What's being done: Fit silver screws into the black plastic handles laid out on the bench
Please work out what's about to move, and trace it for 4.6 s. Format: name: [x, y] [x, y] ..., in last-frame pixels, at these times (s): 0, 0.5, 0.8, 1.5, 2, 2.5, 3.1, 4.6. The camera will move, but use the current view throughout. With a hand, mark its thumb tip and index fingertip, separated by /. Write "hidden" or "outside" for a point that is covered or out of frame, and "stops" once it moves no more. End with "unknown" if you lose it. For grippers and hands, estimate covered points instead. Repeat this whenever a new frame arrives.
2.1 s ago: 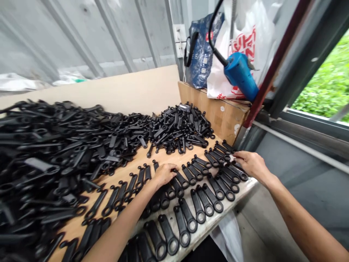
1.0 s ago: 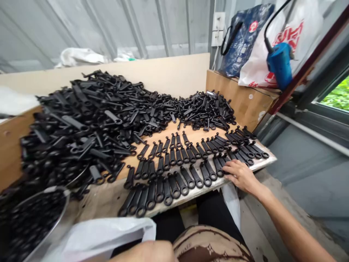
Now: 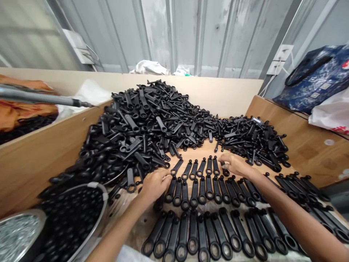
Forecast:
black plastic handle: [216, 147] [216, 147] [216, 147] [224, 146] [228, 164] [228, 164] [228, 164] hidden
black plastic handle: hidden hidden hidden hidden hidden hidden [239, 157] [257, 160]
black plastic handle: [177, 167] [181, 164] [188, 166] [188, 165] hidden hidden hidden hidden
left hand: [168, 179]/[170, 178] [182, 167]/[179, 165] [186, 170]/[185, 168] [176, 173]/[177, 176] [190, 169]/[188, 169] [189, 169]/[186, 171] [222, 159]/[219, 157] [257, 160]/[254, 157]
right hand: [228, 167]/[222, 165] [224, 159]/[219, 159] [222, 158]/[216, 156] [230, 153]/[226, 151] [235, 172]/[233, 172] [225, 151]/[222, 151] [236, 150]/[233, 149] [261, 163]/[257, 160]

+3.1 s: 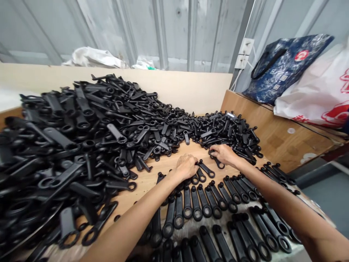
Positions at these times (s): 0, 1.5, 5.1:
black plastic handle: [216, 159] [235, 159] hidden
left hand: [198, 166]/[196, 164] [234, 159]/[231, 156] outside
right hand: [213, 153]/[210, 152] [239, 161]/[235, 158] unknown

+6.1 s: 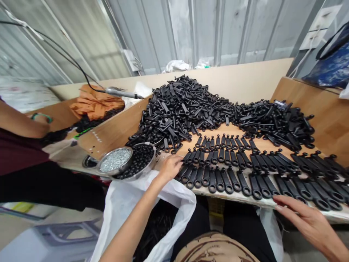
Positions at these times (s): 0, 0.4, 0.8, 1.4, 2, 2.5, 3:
left hand: [182, 162]/[186, 160] [185, 163]/[184, 160] [180, 162]/[181, 162] [198, 159]/[200, 161] [204, 160]/[207, 162] [209, 151]/[207, 150] [202, 147]/[201, 146]
right hand: [273, 207]/[269, 199] [261, 202]/[258, 196] unknown

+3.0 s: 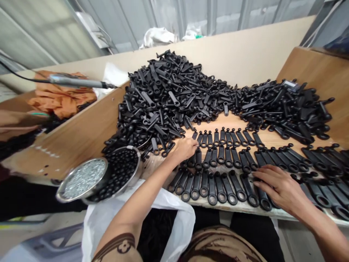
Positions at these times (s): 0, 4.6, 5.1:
handful of silver screws: hidden [67, 165] [67, 174]
left hand: [198, 149]/[196, 146] [43, 157]/[56, 159] [34, 160]/[56, 164]

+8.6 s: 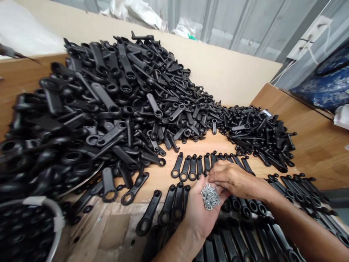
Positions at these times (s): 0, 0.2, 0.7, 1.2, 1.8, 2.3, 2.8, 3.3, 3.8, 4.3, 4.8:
handful of silver screws: [210, 196] [211, 195] [213, 197] [217, 202] [213, 198] [211, 196] [211, 195] [209, 195] [209, 193] stops
black plastic handle: hidden hidden hidden hidden hidden hidden hidden [246, 144] [260, 137] [267, 161] [261, 166]
left hand: [208, 176]/[216, 171] [209, 177]/[217, 173] [211, 177]/[222, 174] [218, 181]/[222, 177] [211, 178]/[218, 177] [210, 177]/[216, 177] [208, 176]/[216, 175] [208, 174]/[214, 174] [208, 175]/[214, 172] [206, 175]/[212, 171] [205, 173]/[211, 171]
right hand: [215, 183]/[209, 188] [218, 185]/[214, 189] [222, 185]/[218, 189] [222, 192]/[222, 193] [256, 161]/[251, 162] [254, 156]/[251, 157] [250, 156]/[247, 158] [248, 148]/[250, 146] [262, 135]/[260, 137] [271, 170]/[265, 170] [264, 164]/[259, 165]

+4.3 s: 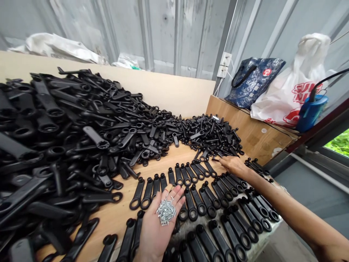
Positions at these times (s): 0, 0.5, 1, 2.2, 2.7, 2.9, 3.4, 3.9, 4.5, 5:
handful of silver screws: [166, 211] [165, 211] [164, 210] [163, 210] [161, 210] [162, 209] [164, 211] [162, 210] [156, 211] [157, 209]
black plastic handle: [217, 159] [217, 163] [209, 166] [211, 166] [211, 166] hidden hidden hidden hidden hidden
black plastic handle: hidden hidden hidden hidden hidden hidden [190, 149] [194, 153] [167, 153] [168, 160]
left hand: [161, 193]/[171, 186] [160, 192]/[169, 187] [159, 193]/[168, 187] [157, 193]/[166, 186] [156, 192]/[165, 185] [156, 192]/[165, 186] [161, 192]/[168, 189] [157, 193]/[165, 186] [152, 191]/[159, 189] [151, 192]/[158, 188]
right hand: [224, 165]/[221, 166] [220, 161]/[219, 163] [209, 156]/[206, 157] [220, 162]/[220, 162] [208, 154]/[206, 154] [199, 157]/[199, 155] [202, 150]/[200, 150] [229, 146]/[226, 139] [173, 159]/[166, 159] [181, 151]/[177, 151]

